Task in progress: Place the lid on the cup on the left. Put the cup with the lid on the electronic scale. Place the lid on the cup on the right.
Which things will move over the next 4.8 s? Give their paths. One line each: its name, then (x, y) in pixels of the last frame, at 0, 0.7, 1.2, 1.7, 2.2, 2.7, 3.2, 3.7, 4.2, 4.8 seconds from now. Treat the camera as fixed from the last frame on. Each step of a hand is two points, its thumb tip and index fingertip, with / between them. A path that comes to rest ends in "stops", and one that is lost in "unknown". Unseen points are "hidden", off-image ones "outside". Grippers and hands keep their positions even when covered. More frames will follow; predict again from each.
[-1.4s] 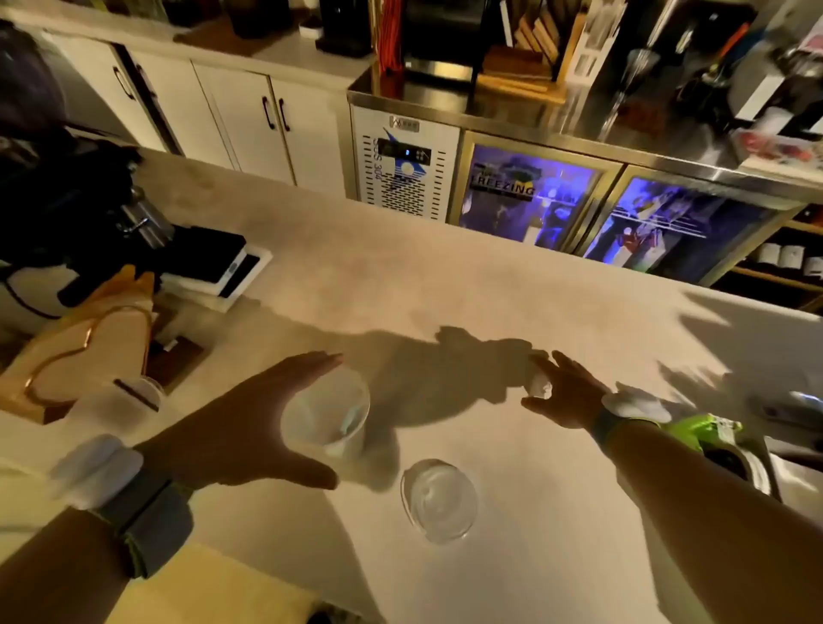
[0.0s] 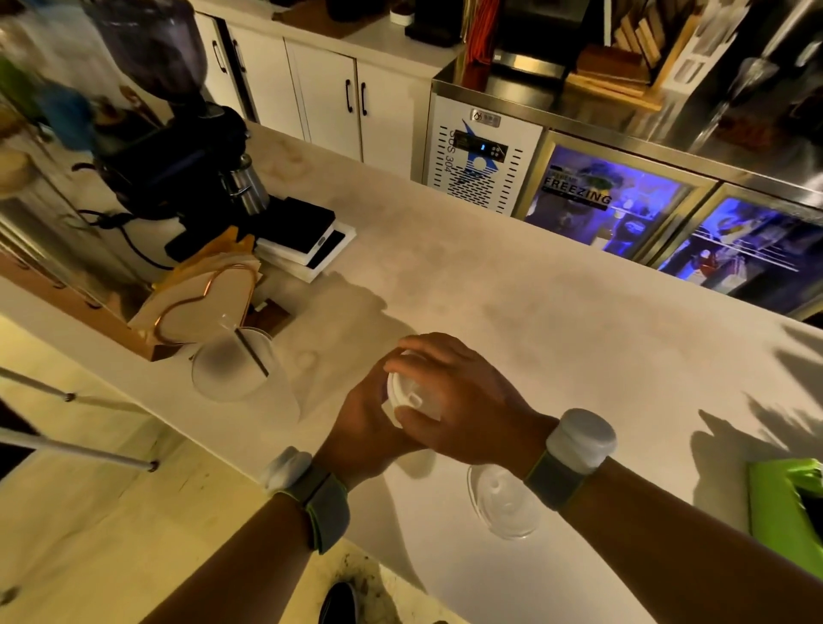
tall white paper cup: (393, 412) (400, 406) (407, 265) (369, 213) (367, 228) stops
white cup lid: (414, 390) (420, 371) (408, 212) (365, 169) (364, 180) stops
clear plastic cup: (240, 380) (240, 380) (240, 380) (240, 380) (240, 380) (240, 380) (240, 380) (237, 374) (286, 396) (284, 418)
clear plastic lid: (505, 499) (505, 499) (505, 499) (505, 499) (505, 499) (505, 499) (505, 499) (513, 491) (363, 363) (316, 405)
left hand: (449, 428)/(425, 358) (445, 417)/(415, 349) (434, 248)/(400, 214) (375, 207)/(354, 176) (370, 223)/(356, 194) (298, 217)/(295, 208) (171, 416)/(180, 314) (259, 407)/(239, 332) (304, 435)/(293, 357) (307, 441)/(299, 374)
right hand: (396, 405)/(391, 355) (438, 336)/(418, 302) (398, 271)/(415, 224) (357, 217)/(373, 186) (361, 235)/(374, 205) (395, 281)/(405, 239) (463, 446)/(477, 386) (472, 516)/(494, 453) (292, 397)/(315, 322) (259, 439)/(249, 370)

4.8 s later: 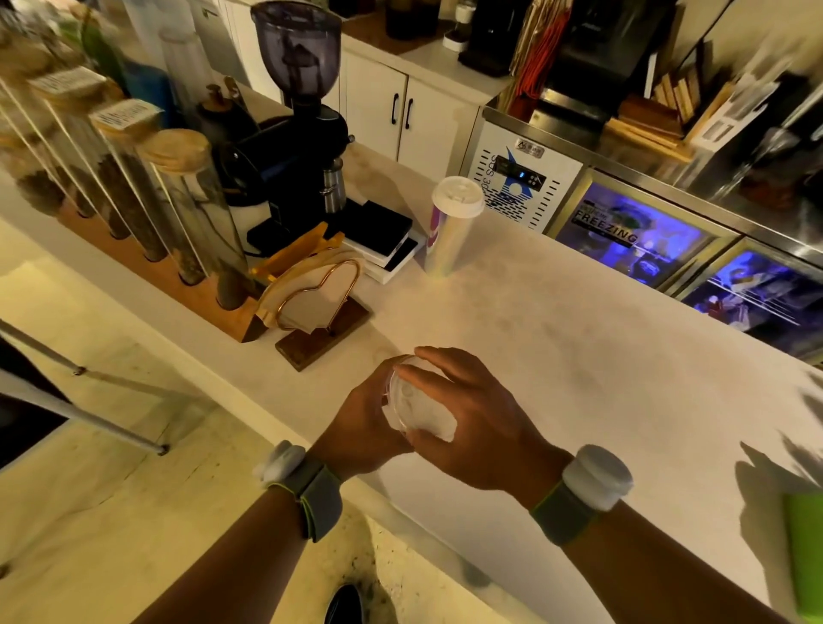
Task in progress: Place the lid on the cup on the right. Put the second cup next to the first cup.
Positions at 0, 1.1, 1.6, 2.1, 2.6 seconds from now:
clear plastic cup: (409, 409) (412, 409) (427, 313) (425, 264) (426, 259)
clear plastic lid: (422, 400) (418, 399) (425, 305) (421, 265) (422, 260)
left hand: (441, 432)/(420, 369) (434, 438)/(418, 366) (448, 332)/(424, 281) (434, 269)/(421, 240) (438, 259)/(417, 228)
right hand: (406, 425)/(399, 360) (434, 347)/(420, 314) (416, 340)/(435, 297) (416, 277)/(426, 248) (415, 275)/(428, 244)

